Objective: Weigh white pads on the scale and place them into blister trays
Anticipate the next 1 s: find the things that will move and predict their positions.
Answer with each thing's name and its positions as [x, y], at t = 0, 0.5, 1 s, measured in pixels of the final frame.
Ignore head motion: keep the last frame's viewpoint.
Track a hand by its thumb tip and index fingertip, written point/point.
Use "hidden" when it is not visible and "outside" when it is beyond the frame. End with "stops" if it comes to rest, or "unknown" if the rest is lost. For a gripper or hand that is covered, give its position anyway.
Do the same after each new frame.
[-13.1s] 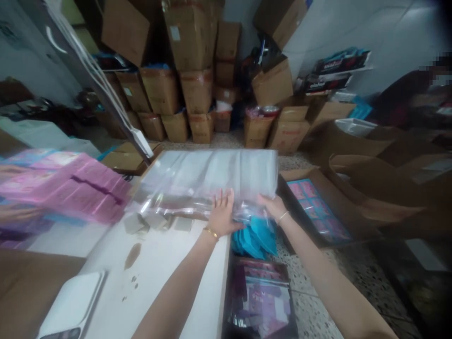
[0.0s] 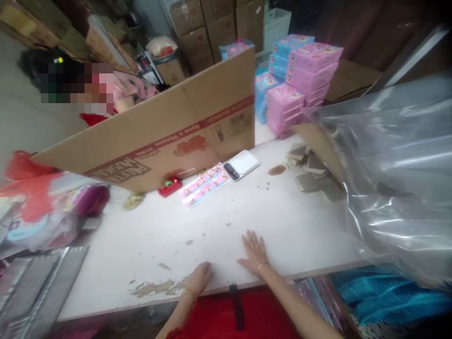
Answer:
pink and blue printed sheet: [205, 185] [198, 186] [191, 188]
left hand: [209, 271]/[211, 267] [189, 199]/[183, 205] [181, 193]/[183, 193]

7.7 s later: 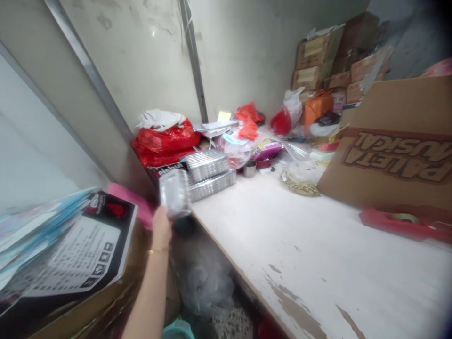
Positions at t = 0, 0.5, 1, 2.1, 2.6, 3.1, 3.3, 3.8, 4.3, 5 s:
stack of clear blister trays: hidden outside outside outside outside [444, 312] outside outside [443, 324] [444, 315]
clear blister tray: hidden hidden hidden hidden [300, 209] [300, 195] stops
clear blister tray: hidden hidden hidden hidden hidden hidden hidden [412, 243] [303, 205] [333, 210]

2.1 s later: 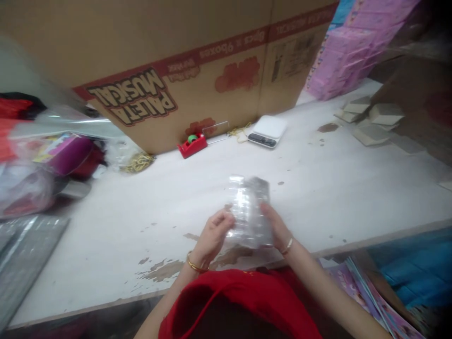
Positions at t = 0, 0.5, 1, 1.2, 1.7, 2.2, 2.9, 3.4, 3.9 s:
stack of clear blister trays: [249, 212] [233, 216] [196, 212] [200, 210] [211, 206] [209, 209] [201, 210] [206, 205] [185, 221]
clear blister tray: hidden [127, 209] [103, 207] stops
clear blister tray: hidden hidden hidden hidden [163, 192] [135, 198] [125, 203] stops
left hand: [233, 217]/[230, 227] [116, 213]/[116, 220] [177, 214]/[182, 216] [194, 211]/[192, 219] [163, 192]/[164, 202] [139, 195]/[127, 191] [181, 213]/[183, 214] [197, 210]/[197, 220] [183, 211]/[184, 225]
right hand: [262, 202]/[252, 205] [237, 205]/[235, 210] [192, 206]/[200, 193] [198, 206]/[208, 189] [211, 195]/[210, 197] [207, 199]/[208, 200] [196, 203]/[206, 188] [205, 199]/[210, 189] [203, 219]/[209, 188]

